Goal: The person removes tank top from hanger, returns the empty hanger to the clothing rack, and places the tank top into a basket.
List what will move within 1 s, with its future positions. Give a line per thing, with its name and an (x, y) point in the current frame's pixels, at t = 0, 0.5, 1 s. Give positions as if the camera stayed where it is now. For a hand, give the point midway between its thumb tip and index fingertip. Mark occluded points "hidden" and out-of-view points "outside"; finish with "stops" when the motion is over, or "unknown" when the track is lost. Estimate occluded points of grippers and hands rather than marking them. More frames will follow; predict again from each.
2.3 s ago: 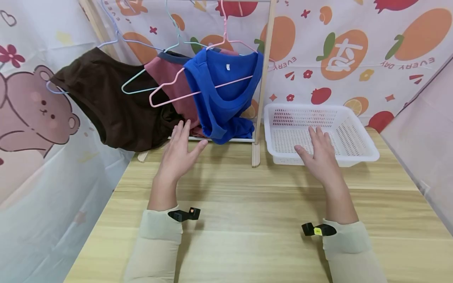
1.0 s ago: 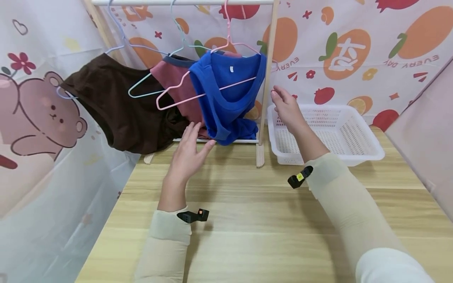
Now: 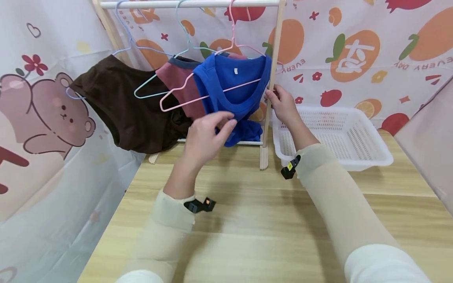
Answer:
left hand: (223, 119) (221, 48) (218, 24)

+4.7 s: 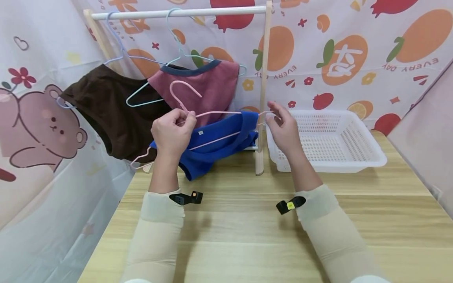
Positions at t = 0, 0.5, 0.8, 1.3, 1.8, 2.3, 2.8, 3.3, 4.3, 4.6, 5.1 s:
blue tank top: (214, 143) (224, 151) (228, 149) (229, 151) (229, 150) (229, 151) (230, 149) (232, 146) stops
pink hanger: (196, 130) (216, 135) (219, 137) (221, 140) (219, 140) (216, 143) (209, 144) (208, 142) stops
left hand: (177, 116) (198, 122) (202, 125) (205, 129) (203, 129) (199, 131) (190, 131) (191, 130) (188, 130) stops
right hand: (256, 107) (255, 129) (252, 134) (253, 134) (257, 134) (269, 128) (278, 126) (281, 124) stops

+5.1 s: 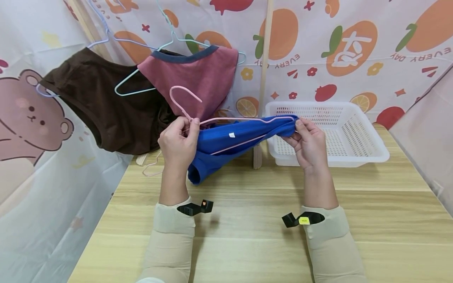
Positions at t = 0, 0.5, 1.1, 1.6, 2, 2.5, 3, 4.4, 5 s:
blue tank top: (231, 141) (231, 145) (231, 145) (230, 148) (228, 153) stops
pink hanger: (201, 136) (204, 137) (214, 128) (225, 121) (226, 120) (234, 117) (239, 116) (241, 117) (244, 115)
left hand: (181, 123) (185, 124) (195, 115) (205, 105) (207, 102) (217, 100) (224, 101) (225, 100) (229, 99)
right hand: (283, 118) (275, 122) (265, 125) (250, 133) (241, 139) (214, 142) (205, 142) (214, 142) (220, 141)

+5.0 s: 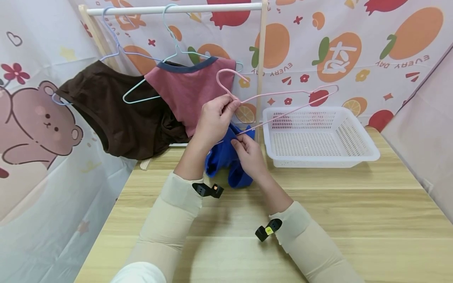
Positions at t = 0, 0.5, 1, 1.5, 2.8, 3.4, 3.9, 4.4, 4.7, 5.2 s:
pink hanger: (241, 116) (243, 113) (230, 101) (210, 87) (196, 95) (196, 104) (204, 92) (208, 79) (215, 66) (220, 58)
left hand: (227, 103) (226, 99) (203, 86) (177, 78) (166, 91) (172, 85) (187, 69) (195, 55) (202, 40) (207, 27)
right hand: (220, 143) (220, 147) (221, 149) (226, 149) (218, 170) (219, 178) (211, 174) (217, 179) (217, 179) (220, 187)

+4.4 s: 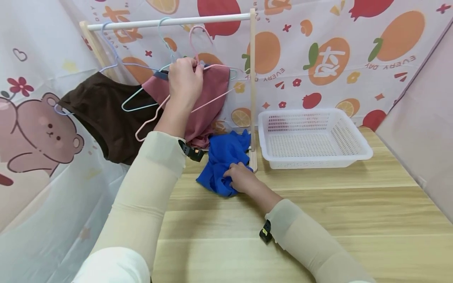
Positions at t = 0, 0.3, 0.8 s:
pink hanger: (202, 86) (208, 73) (213, 66)
left hand: (189, 64) (195, 49) (200, 37)
right hand: (214, 182) (215, 182) (217, 190)

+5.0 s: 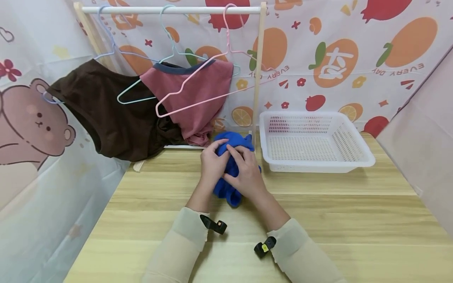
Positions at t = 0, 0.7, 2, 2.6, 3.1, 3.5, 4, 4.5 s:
blue tank top: (232, 166) (236, 172) (253, 166) (254, 156) (252, 148) (251, 149) (247, 152) (246, 153)
left hand: (218, 144) (227, 145) (237, 160) (239, 157) (231, 141) (230, 142) (232, 141) (221, 134)
right hand: (212, 162) (220, 157) (245, 144) (247, 140) (241, 145) (251, 146) (241, 144) (244, 141)

